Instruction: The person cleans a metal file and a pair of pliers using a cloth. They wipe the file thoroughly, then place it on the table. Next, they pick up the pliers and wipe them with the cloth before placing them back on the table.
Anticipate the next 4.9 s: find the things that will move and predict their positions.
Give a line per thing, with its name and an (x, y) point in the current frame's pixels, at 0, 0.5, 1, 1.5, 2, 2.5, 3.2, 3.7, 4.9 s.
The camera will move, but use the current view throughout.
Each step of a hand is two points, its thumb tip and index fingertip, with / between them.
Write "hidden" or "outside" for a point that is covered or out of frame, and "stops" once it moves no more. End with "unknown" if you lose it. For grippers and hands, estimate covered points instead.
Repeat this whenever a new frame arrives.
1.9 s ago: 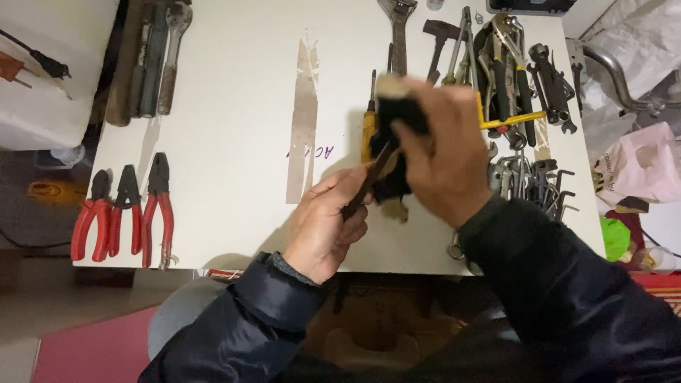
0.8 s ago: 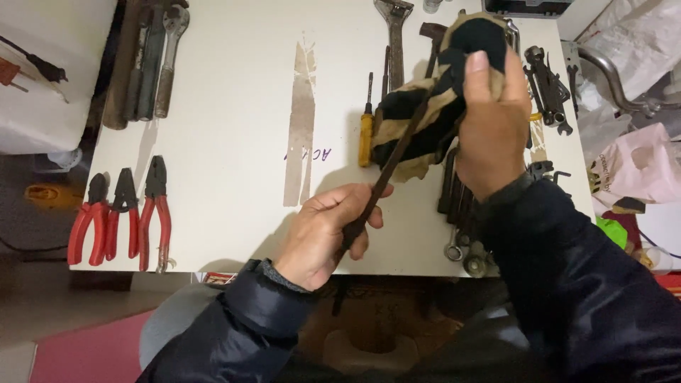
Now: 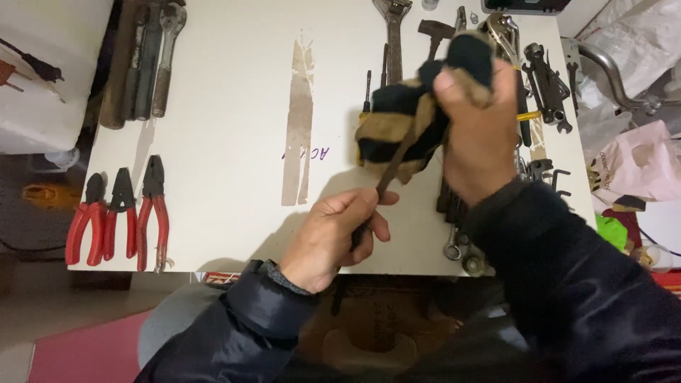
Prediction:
flat metal file: (392, 170) (371, 192) (382, 163) (378, 164) (391, 170) (387, 167) (387, 172) (368, 177) (342, 137)
black and tan striped cloth: (420, 112) (392, 141) (435, 107) (399, 138) (422, 128) (424, 138) (416, 144) (386, 153) (381, 177)
left hand: (372, 191)/(395, 203) (372, 181)/(386, 190) (365, 188)/(383, 189) (374, 187)/(373, 178) (374, 191)/(385, 197) (367, 194)/(370, 180) (373, 191)/(387, 195) (363, 176)/(380, 186) (327, 138)/(345, 134)
right hand: (441, 77)/(466, 54) (405, 130)/(421, 107) (469, 76)/(525, 82) (407, 107)/(430, 96) (436, 90)/(455, 76) (423, 99)/(437, 89) (414, 107)/(439, 96) (389, 144)/(384, 136) (368, 182)/(365, 147)

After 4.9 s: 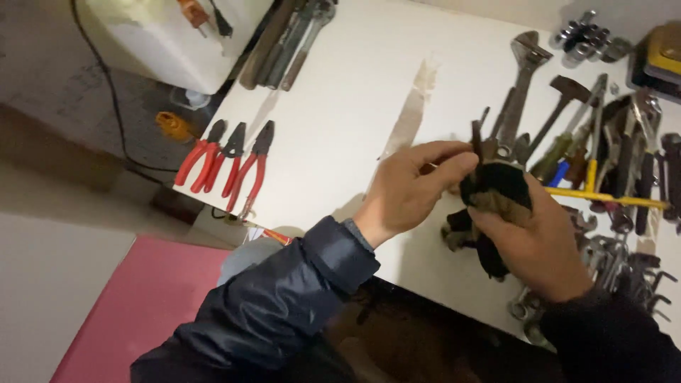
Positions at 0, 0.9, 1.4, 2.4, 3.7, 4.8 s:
flat metal file: (478, 162) (446, 160) (443, 156) (437, 156) (443, 118) (423, 117)
black and tan striped cloth: (490, 211) (499, 218) (493, 227) (487, 214) (486, 226) (480, 235)
left hand: (469, 158)/(477, 160) (433, 119)/(434, 142) (430, 113)/(443, 123) (425, 106)/(421, 125) (447, 136)/(466, 122) (431, 127)/(440, 123)
right hand: (475, 210)/(482, 178) (481, 213)/(495, 185) (486, 220)/(499, 244) (467, 224)/(493, 191) (477, 216)/(478, 205) (471, 214)/(463, 207)

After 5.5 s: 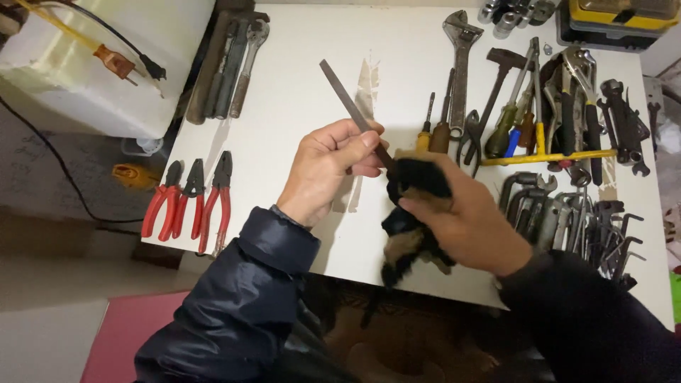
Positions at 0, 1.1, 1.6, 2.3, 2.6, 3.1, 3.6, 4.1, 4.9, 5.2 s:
flat metal file: (362, 126) (337, 114) (374, 127) (343, 121) (346, 127) (361, 137) (340, 127) (362, 117) (339, 116) (346, 111)
black and tan striped cloth: (415, 211) (425, 199) (406, 195) (425, 206) (443, 191) (430, 223) (440, 198) (422, 223) (456, 200) (425, 201)
left hand: (373, 136)/(380, 142) (343, 112)/(332, 136) (398, 136)/(365, 157) (369, 118)/(347, 147) (371, 124)/(371, 134) (389, 142)/(391, 154) (364, 120)/(343, 146) (393, 146)/(396, 136) (352, 121)/(361, 110) (345, 118)/(367, 125)
right hand: (404, 204)/(398, 163) (424, 217)/(419, 178) (413, 218)/(412, 157) (438, 223)/(414, 172) (439, 193)/(444, 146) (418, 205)/(410, 175) (429, 202)/(421, 163) (417, 195)/(408, 172) (448, 179)/(453, 154) (421, 204)/(421, 163)

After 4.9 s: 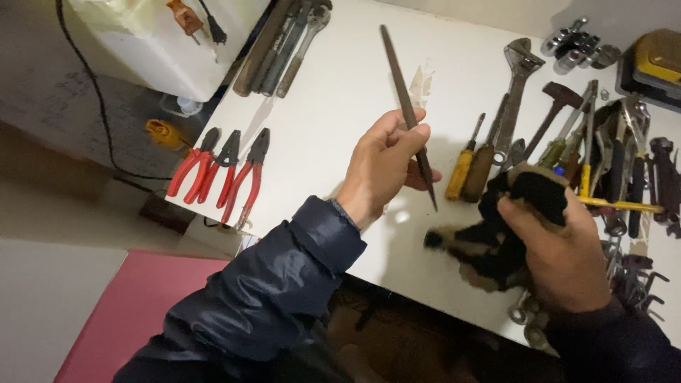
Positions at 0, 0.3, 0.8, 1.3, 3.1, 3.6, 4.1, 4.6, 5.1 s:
flat metal file: (410, 118) (421, 115) (437, 122) (371, 101) (284, 39) (283, 59) stops
black and tan striped cloth: (505, 226) (480, 221) (472, 217) (485, 239) hidden hidden (512, 242) (463, 253) (479, 264)
left hand: (422, 126)/(427, 116) (418, 122)/(432, 133) (443, 130)/(453, 125) (369, 109)/(377, 117) (284, 66)/(283, 61) (253, 72)/(256, 72) (264, 104)/(262, 105) (418, 152)/(411, 152) (503, 189)/(475, 176)
right hand: (504, 204)/(511, 180) (474, 223)/(483, 182) (456, 217)/(464, 186) (470, 242)/(476, 204) unknown

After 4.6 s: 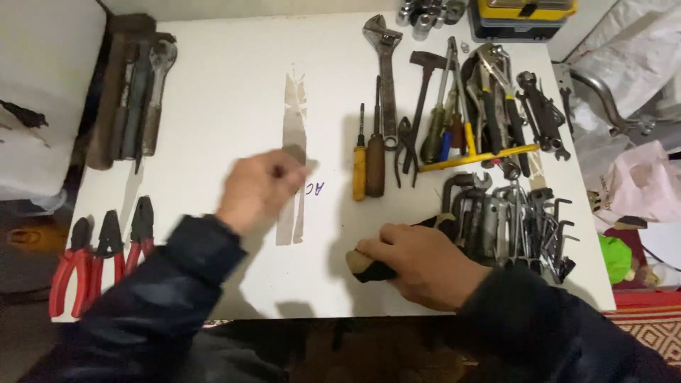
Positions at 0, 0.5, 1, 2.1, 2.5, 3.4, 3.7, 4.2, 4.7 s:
black and tan striped cloth: (383, 259) (404, 261) (417, 264) (419, 257) (428, 257) (400, 250) (495, 181) (472, 211) (447, 236)
small dark metal hammer: (419, 103) (419, 103) (419, 103) (419, 103) (417, 99) (431, 73) (397, 112) (398, 237) (375, 222)
left hand: (302, 175)/(299, 174) (398, 181)/(372, 174) (403, 145)/(388, 145) (413, 120)/(405, 123) (419, 119)/(404, 121) (436, 84)/(421, 95) (388, 151)/(378, 158) (385, 265)/(386, 259) (366, 238)/(368, 243)
right hand: (397, 269)/(366, 253) (402, 273)/(381, 272) (404, 274)/(393, 276) (402, 285)/(397, 289) (410, 290)/(397, 276) (407, 267)/(389, 250) (487, 163)/(488, 168) (463, 207)/(475, 150) (470, 162)/(450, 154)

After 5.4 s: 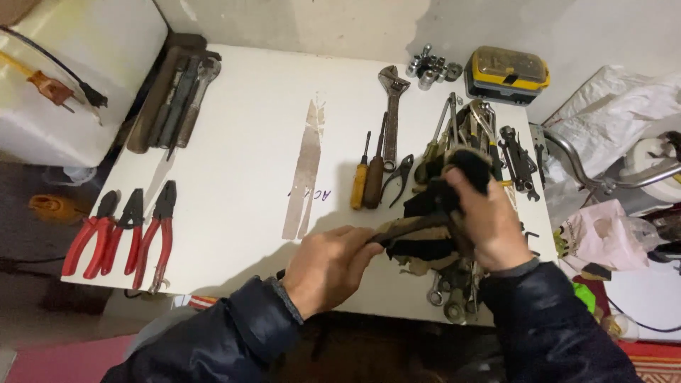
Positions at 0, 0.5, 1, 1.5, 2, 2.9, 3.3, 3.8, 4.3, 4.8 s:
black and tan striped cloth: (438, 213) (420, 202) (440, 198) (424, 205) (426, 190) (446, 206) (413, 204) (391, 203) (428, 163) (434, 181)
small dark metal hammer: (385, 235) (366, 237) (372, 215) (369, 229) (360, 218) (363, 214) (340, 214) (314, 208) (335, 204) (357, 214)
left hand: (378, 243)/(377, 236) (372, 240)/(362, 243) (365, 228)/(368, 221) (367, 237)/(366, 234) (362, 222)/(363, 222) (364, 216)/(365, 221) (371, 204)/(368, 200) (354, 189)/(346, 187) (374, 196)/(368, 191) (397, 213)/(391, 209)
right hand: (440, 165)/(437, 161) (416, 199)/(423, 154) (481, 165)/(448, 153) (413, 180)/(428, 153) (423, 199)/(433, 150) (457, 156)/(453, 152) (433, 169)/(429, 155) (389, 198)/(400, 168) (424, 156)/(430, 127) (426, 169)/(433, 143)

